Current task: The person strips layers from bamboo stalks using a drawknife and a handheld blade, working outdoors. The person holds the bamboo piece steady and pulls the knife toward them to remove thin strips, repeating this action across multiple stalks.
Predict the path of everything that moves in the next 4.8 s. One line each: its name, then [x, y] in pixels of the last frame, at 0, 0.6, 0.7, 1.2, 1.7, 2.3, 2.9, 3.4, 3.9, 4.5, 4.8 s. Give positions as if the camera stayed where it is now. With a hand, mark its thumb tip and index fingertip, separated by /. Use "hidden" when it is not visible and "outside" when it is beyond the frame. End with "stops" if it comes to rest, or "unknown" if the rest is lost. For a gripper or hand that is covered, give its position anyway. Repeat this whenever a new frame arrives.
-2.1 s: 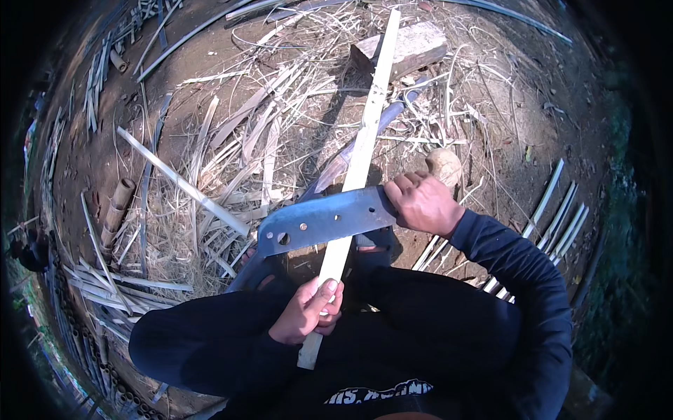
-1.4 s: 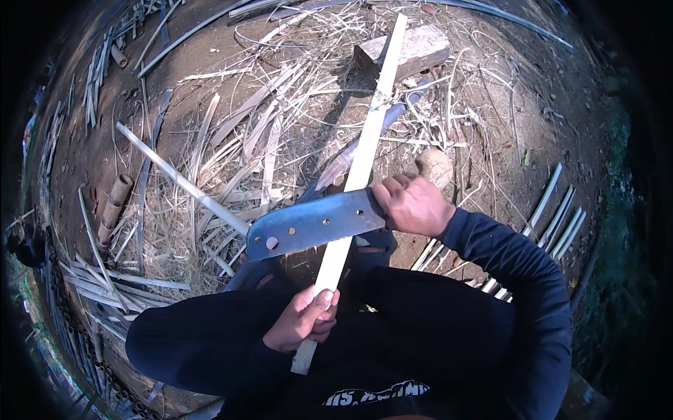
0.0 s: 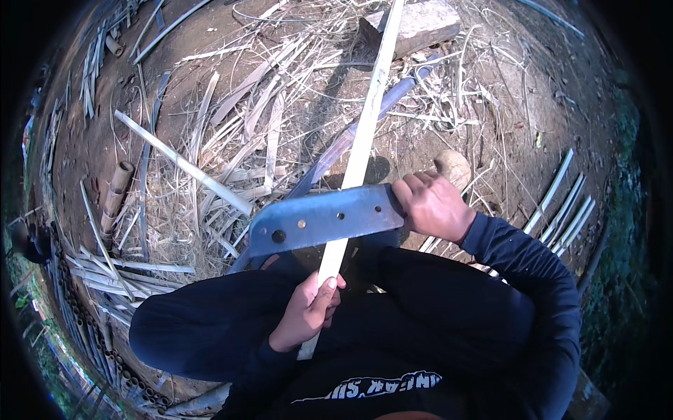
machete with perforated blade: [361, 210] [382, 130] [365, 178] [399, 89] [355, 134] [409, 64] [387, 97] [411, 69] [398, 81] [380, 126] [421, 73]
flat shaved bamboo strip: [357, 166] [353, 169] [354, 154] [340, 180] [333, 180] [333, 182] [331, 185] [336, 183] [342, 177] [349, 175] [350, 179]
left hand: [336, 280]/[343, 288] [337, 285]/[340, 295] [334, 287]/[339, 296] [314, 307]/[318, 317] [309, 315]/[311, 324] [298, 329]/[300, 337] [300, 340]/[302, 347] [301, 340]/[303, 346] [307, 236]/[293, 226] [340, 207]/[343, 227] [342, 221]/[342, 238]
right hand: [406, 207]/[409, 190] [417, 159]/[427, 145] [409, 174]/[413, 158] [427, 108]/[439, 101] [400, 149]/[405, 138] [433, 81]/[445, 78] [418, 108]/[424, 104] [434, 87]/[443, 92] [411, 108]/[425, 100] [402, 151]/[418, 131] [441, 94]/[451, 85]

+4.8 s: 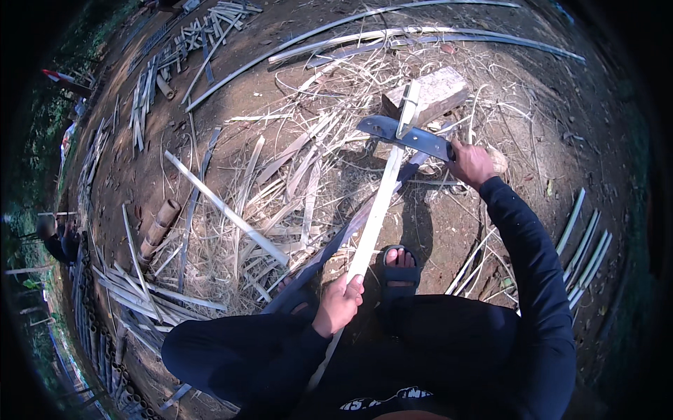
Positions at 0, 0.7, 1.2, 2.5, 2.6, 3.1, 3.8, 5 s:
machete with perforated blade: [429, 143] [392, 171] [409, 150] [428, 149] [425, 153] [377, 231] [416, 165] [431, 119]
flat shaved bamboo strip: [368, 239] [374, 228] [372, 232] [369, 224] [369, 224] [372, 223] [379, 214] [371, 219]
left hand: [359, 274]/[360, 290] [359, 283]/[358, 294] [359, 284]/[359, 295] [364, 253]/[369, 271] [363, 251]/[371, 267] [357, 311]/[341, 315] [353, 312]/[339, 306] [338, 330]/[324, 328]
right hand: [447, 160]/[455, 150] [419, 181]/[425, 165] [435, 153]/[440, 145] [443, 175]/[453, 172] [442, 179]/[451, 175] [407, 244]/[417, 225] [434, 190]/[443, 180] [439, 138]/[450, 141]

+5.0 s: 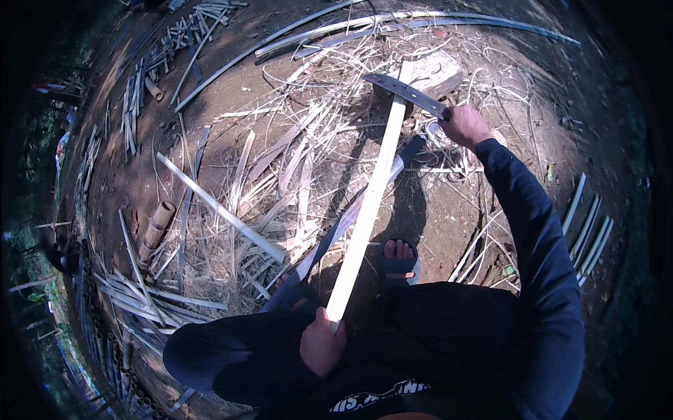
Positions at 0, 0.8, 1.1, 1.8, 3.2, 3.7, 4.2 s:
machete with perforated blade: [426, 103] [407, 123] [446, 93] [356, 266] [405, 158] [394, 166] [401, 171]
flat shaved bamboo strip: [368, 210] [363, 220] [354, 214] [360, 218] [361, 239] [361, 232] [368, 237]
left hand: [339, 326]/[325, 324] [329, 342]/[315, 339] [326, 336]/[312, 334] [337, 312]/[346, 328] [333, 333]/[335, 349] [334, 333]/[336, 351] [327, 343]/[328, 359]
right hand: [435, 122]/[447, 124] [433, 137]/[441, 133] [455, 113]/[467, 117] [390, 267]/[392, 248] [428, 182]/[435, 172] [426, 186]/[431, 175] [438, 165]/[441, 157]

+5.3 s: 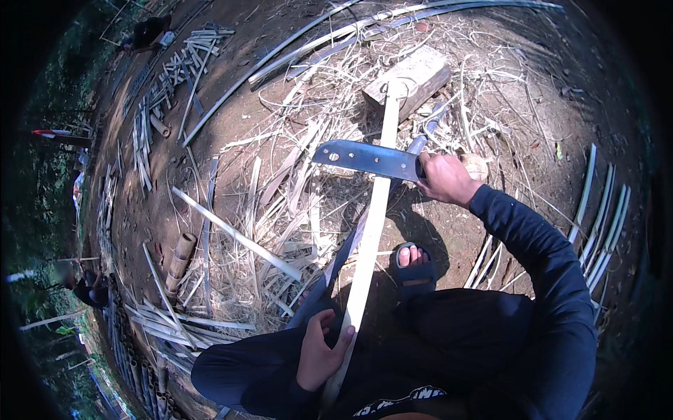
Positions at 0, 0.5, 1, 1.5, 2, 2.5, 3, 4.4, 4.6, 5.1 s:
machete with perforated blade: [394, 163] [404, 153] [414, 109] [422, 99] [431, 109] [421, 140] [406, 134] [418, 125] [394, 153] [413, 100]
flat shaved bamboo strip: [371, 236] [379, 221] [383, 213] [385, 217] [385, 216] [388, 221] [376, 232] [374, 227] [367, 229] [366, 232]
left hand: [352, 324]/[335, 311] [378, 278]/[361, 278] [377, 282]/[362, 282] [380, 281]/[363, 280] [379, 282]/[363, 280] [386, 250]/[396, 269] [356, 328]/[369, 341] [352, 332]/[348, 338] [349, 337]/[346, 344] [336, 358]/[332, 367]
right hand: [421, 180]/[431, 165] [434, 152]/[438, 145] [438, 122]/[444, 121] [441, 107]/[448, 112] [451, 118]/[458, 120] [424, 162]/[435, 172] [391, 154]/[413, 169] [439, 145]/[449, 141] [428, 156]/[438, 153] [439, 108]/[449, 109]

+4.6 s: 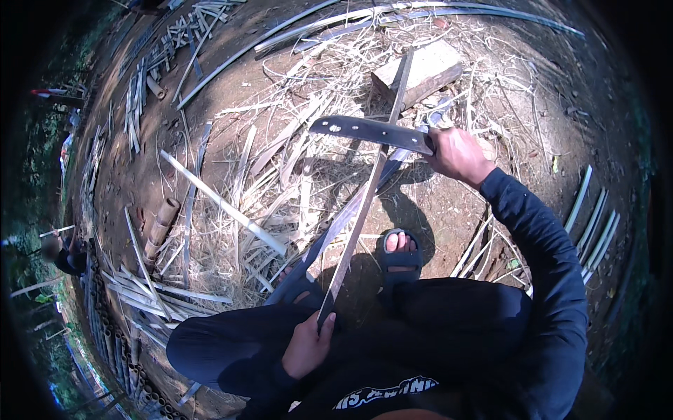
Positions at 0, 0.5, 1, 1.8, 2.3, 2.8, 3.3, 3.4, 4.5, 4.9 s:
machete with perforated blade: [400, 136] [427, 89] [399, 153] [398, 169] [403, 145] [430, 85] [434, 76] [431, 82] [429, 199] [429, 199]
flat shaved bamboo strip: [364, 208] [361, 211] [369, 208] [365, 222] [365, 224] [365, 221] [369, 220] [365, 219] [234, 219] [230, 210]
left hand: [334, 317]/[330, 324] [319, 338]/[313, 347] [321, 314]/[338, 335] [337, 285]/[346, 303] [330, 306]/[338, 319] [322, 310]/[331, 323] [310, 340]/[320, 352] [309, 344]/[319, 354] [268, 285]/[288, 300] [251, 287]/[293, 298]
right hand: [434, 145]/[444, 144] [450, 101]/[460, 104] [423, 179]/[431, 166] [436, 185]/[441, 172] [440, 158]/[443, 148] [443, 105]/[455, 106] [446, 96]/[460, 102] [445, 107]/[455, 113] [429, 244]/[442, 225] [414, 243]/[426, 224]

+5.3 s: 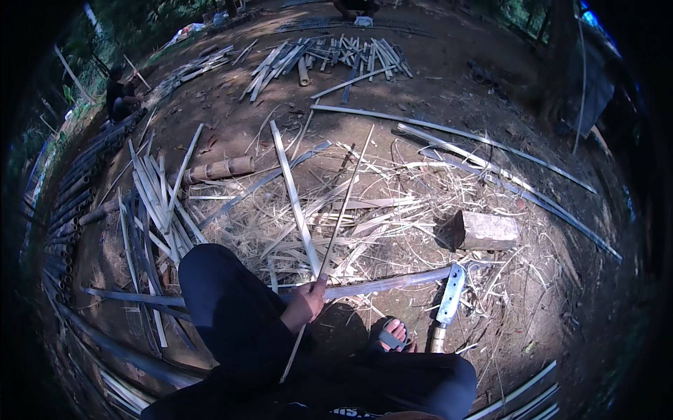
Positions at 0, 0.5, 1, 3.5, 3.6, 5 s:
flat shaved bamboo strip: [332, 241] [306, 91] hidden hidden hidden hidden
thick split bamboo strip: [294, 197] [294, 197] [294, 197] [271, 128] [267, 136] [283, 75]
left hand: [325, 274]/[323, 298] [317, 87]/[290, 96] [347, 219]/[347, 197] [173, 121]/[220, 119] [170, 121]/[219, 114] [290, 112]/[323, 116]
right hand: [384, 333]/[402, 325] [378, 330]/[395, 322] [412, 341]/[422, 326] [404, 226]/[415, 228] [401, 231]/[412, 232] [365, 180]/[373, 158]

